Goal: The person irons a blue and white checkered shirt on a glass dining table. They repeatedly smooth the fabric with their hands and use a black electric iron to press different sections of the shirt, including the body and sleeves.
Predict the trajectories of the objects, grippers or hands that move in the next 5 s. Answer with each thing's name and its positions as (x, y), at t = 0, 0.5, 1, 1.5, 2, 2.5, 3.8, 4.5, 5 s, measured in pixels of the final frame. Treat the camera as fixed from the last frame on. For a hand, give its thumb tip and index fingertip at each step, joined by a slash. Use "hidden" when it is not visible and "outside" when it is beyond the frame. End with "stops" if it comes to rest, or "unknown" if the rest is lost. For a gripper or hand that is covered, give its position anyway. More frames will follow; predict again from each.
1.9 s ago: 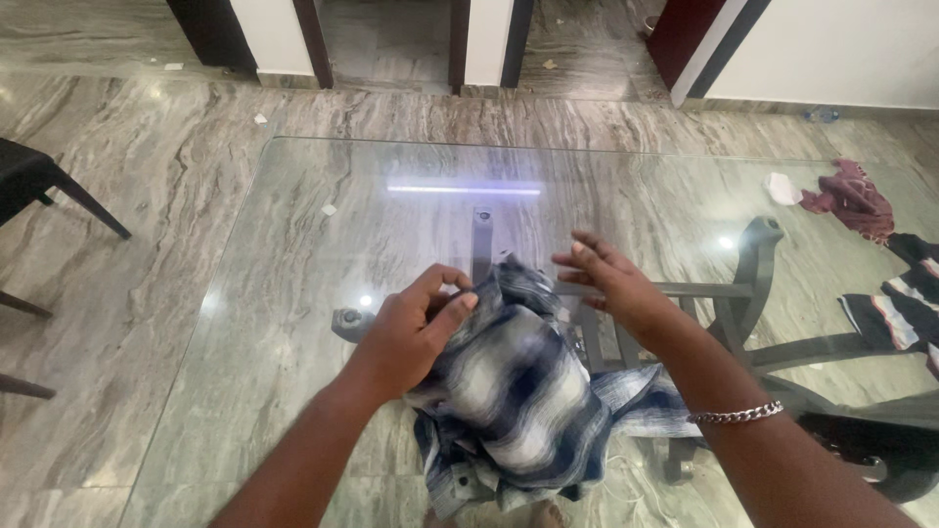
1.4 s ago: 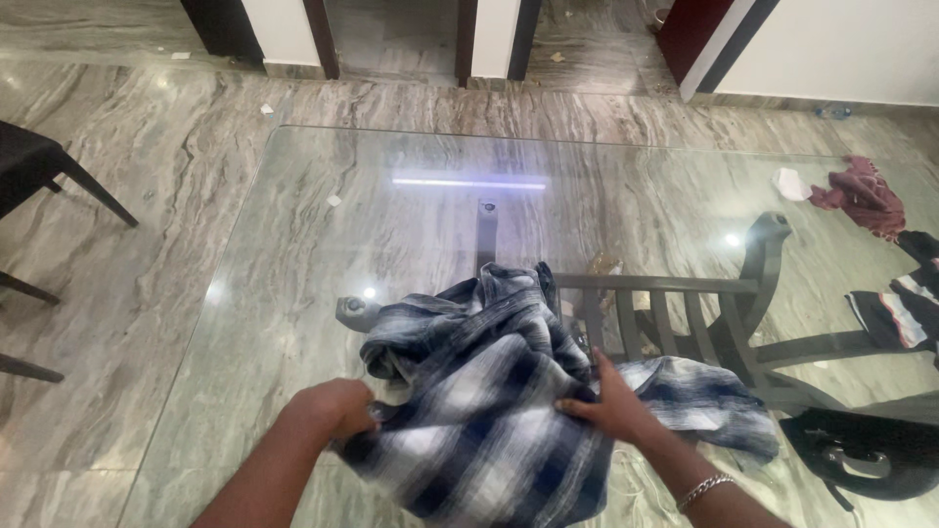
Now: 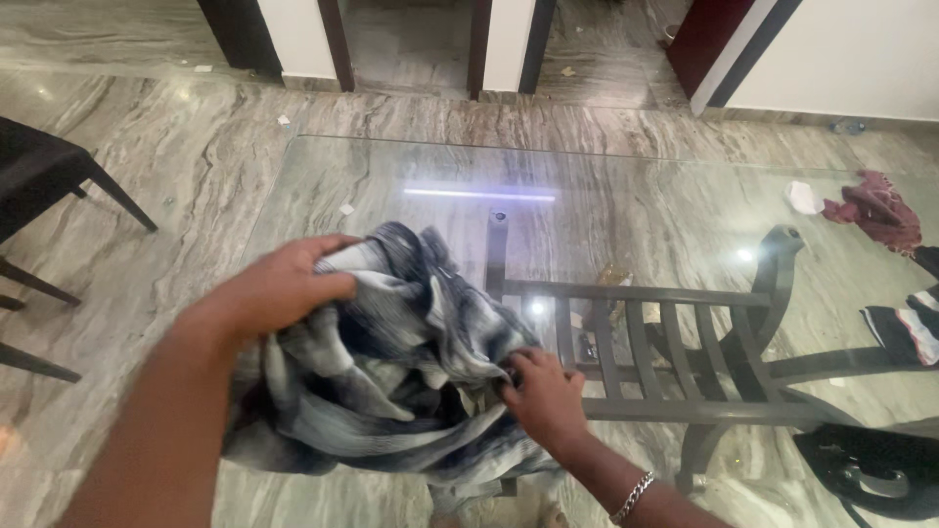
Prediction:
blue and white checkered shirt: (396, 359) (359, 370) (343, 378) (393, 371) (376, 378) (308, 395) (452, 338) (467, 351) (496, 360)
left hand: (359, 289)/(367, 257) (314, 273)/(309, 209) (410, 335)/(424, 319) (408, 277)/(410, 272) (287, 379)/(287, 369) (110, 315)/(79, 315) (581, 380)/(592, 339) (548, 454)/(550, 422) (568, 437)/(560, 400)
right hand: (500, 386)/(504, 358) (426, 385)/(425, 364) (491, 390)/(477, 344) (615, 318)/(603, 271) (515, 427)/(496, 401) (354, 525)/outside (647, 452)/(645, 423) (634, 467)/(634, 413) (645, 471)/(631, 423)

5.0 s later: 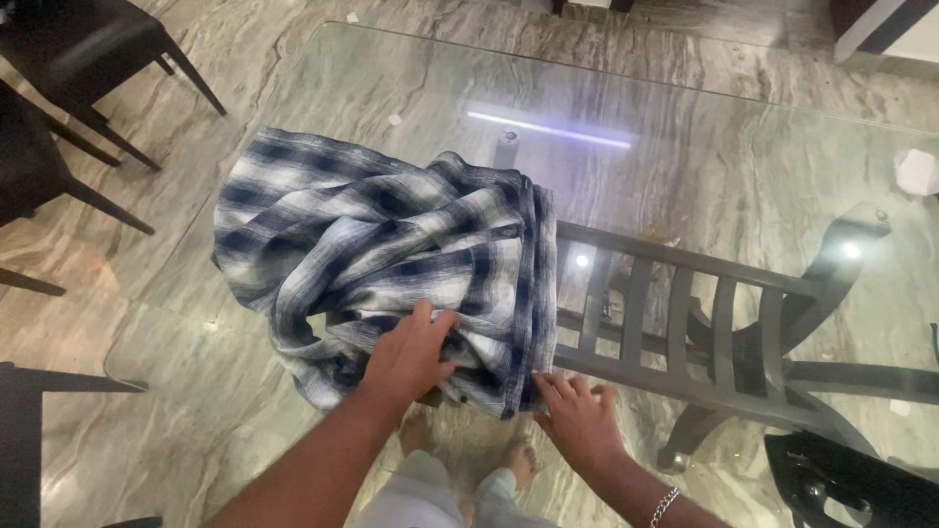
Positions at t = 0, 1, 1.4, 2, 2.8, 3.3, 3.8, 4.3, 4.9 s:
blue and white checkered shirt: (389, 271) (368, 271) (356, 269) (344, 276) (373, 275) (392, 261) (407, 255) (404, 261) (398, 260)
left hand: (445, 362)/(449, 326) (429, 411)/(434, 376) (428, 400)/(435, 377) (368, 431)/(396, 400) (429, 423)/(431, 411) (510, 370)/(523, 357) (538, 355)/(551, 323) (525, 346)/(549, 320) (516, 402)/(533, 368)
right hand: (535, 419)/(539, 371) (502, 473)/(521, 419) (477, 485)/(511, 421) (460, 491)/(495, 426) (523, 396)/(531, 385) (573, 246)/(574, 229) (545, 217)/(547, 191) (548, 209)/(553, 177) (563, 316)/(578, 286)

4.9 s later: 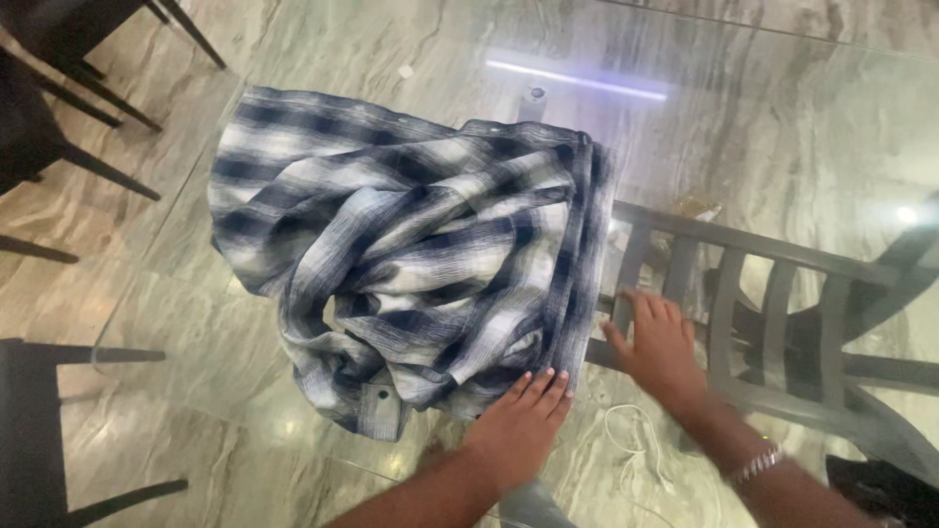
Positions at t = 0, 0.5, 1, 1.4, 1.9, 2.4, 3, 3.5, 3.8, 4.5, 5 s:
blue and white checkered shirt: (414, 257) (371, 267) (382, 263) (364, 265) (347, 288) (332, 271) (332, 267) (358, 264) (368, 259) stops
black electric iron: (883, 493) (883, 493) (928, 521) (654, 450) (532, 389) (528, 392) (532, 407) (559, 351) (561, 379) (573, 344) (567, 395)
left hand: (547, 427)/(568, 387) (526, 455)/(562, 424) (487, 392)/(520, 367) (461, 411)/(496, 378) (385, 454)/(421, 410) (362, 450)/(398, 381) (374, 416)/(405, 356) (409, 375)/(424, 344) (417, 354)/(434, 302) (420, 383)/(429, 288) (423, 383)/(430, 289)
right hand: (605, 327)/(625, 291) outside outside (685, 447)/(666, 467) (544, 359)/(531, 375) (539, 362)/(524, 385) (545, 385)/(531, 402) (570, 319)/(554, 341) (578, 353)/(561, 370) (587, 316)/(571, 329) (587, 376)/(569, 380)

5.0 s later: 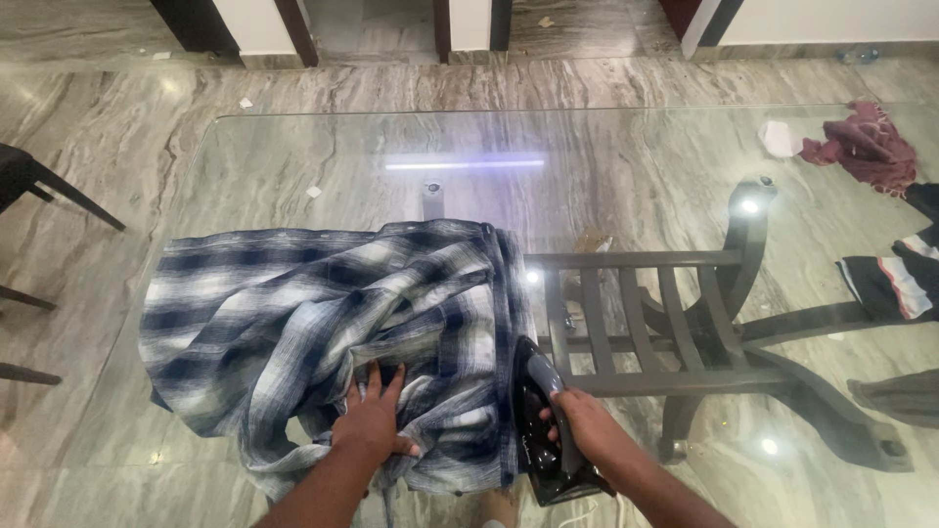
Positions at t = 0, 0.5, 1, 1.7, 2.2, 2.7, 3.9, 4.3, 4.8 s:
blue and white checkered shirt: (337, 349) (335, 350) (330, 351) (321, 355) (318, 356) (318, 357) (333, 359) stops
black electric iron: (550, 422) (543, 400) (536, 425) (528, 454) (531, 419) (522, 421) (516, 292) (519, 304) (516, 282)
right hand: (561, 396)/(548, 407) (547, 368)/(536, 380) (543, 396)/(533, 407) (543, 425)/(529, 436) (539, 389)/(528, 403) (535, 393)/(522, 406) (523, 257)/(513, 281) (522, 269)/(515, 292) (522, 246)/(513, 261)

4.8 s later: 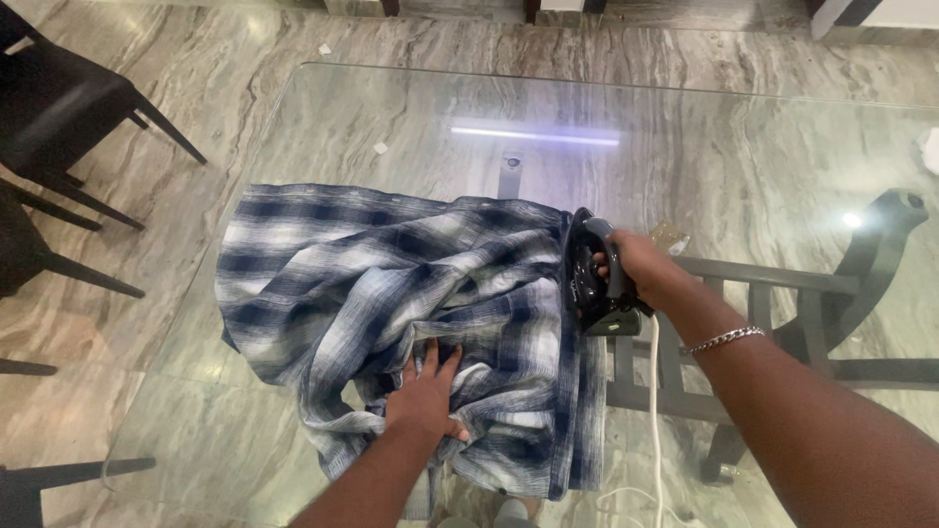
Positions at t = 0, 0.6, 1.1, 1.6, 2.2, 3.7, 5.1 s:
black electric iron: (599, 274) (596, 275) (602, 304) (595, 280) (594, 279) (606, 282) (622, 450)
right hand: (612, 236)/(598, 252) (606, 240)/(593, 260) (609, 270)/(596, 291) (604, 245)/(592, 264) (606, 244)/(590, 256) (622, 243)/(606, 255) (644, 416)/(619, 439)

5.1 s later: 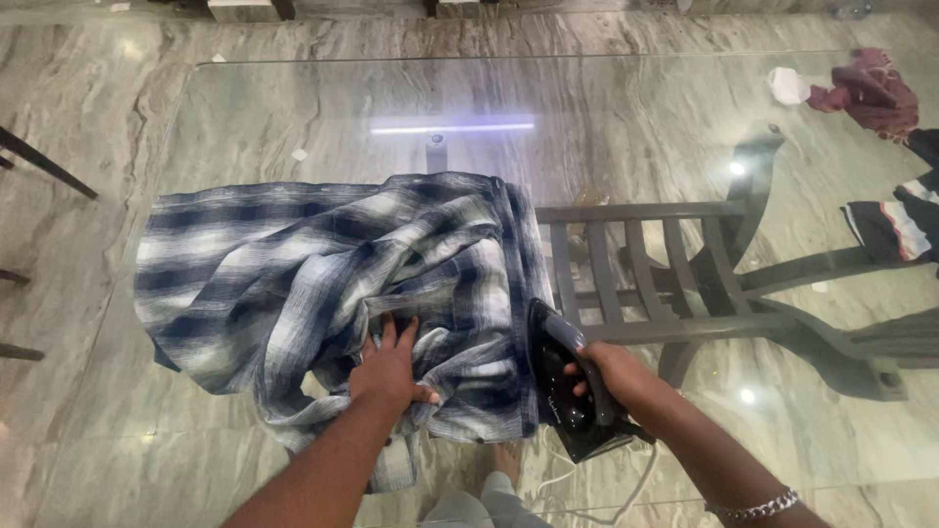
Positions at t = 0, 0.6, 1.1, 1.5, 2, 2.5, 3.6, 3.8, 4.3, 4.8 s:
blue and white checkered shirt: (345, 308) (345, 308) (344, 309) (343, 306) (342, 304) (346, 305) (355, 318) (353, 320) (362, 314) (366, 315)
black electric iron: (575, 381) (575, 390) (572, 407) (581, 434) (569, 407) (580, 438) (556, 354) (557, 356) (560, 331) (564, 324)
right hand: (588, 347)/(571, 374) (584, 357)/(573, 378) (582, 376)/(569, 388) (592, 404)/(579, 423) (578, 376)/(566, 388) (591, 411)/(580, 425) (563, 320)/(554, 337) (563, 321)/(554, 339) (565, 298)/(556, 319) (568, 290)/(560, 312)

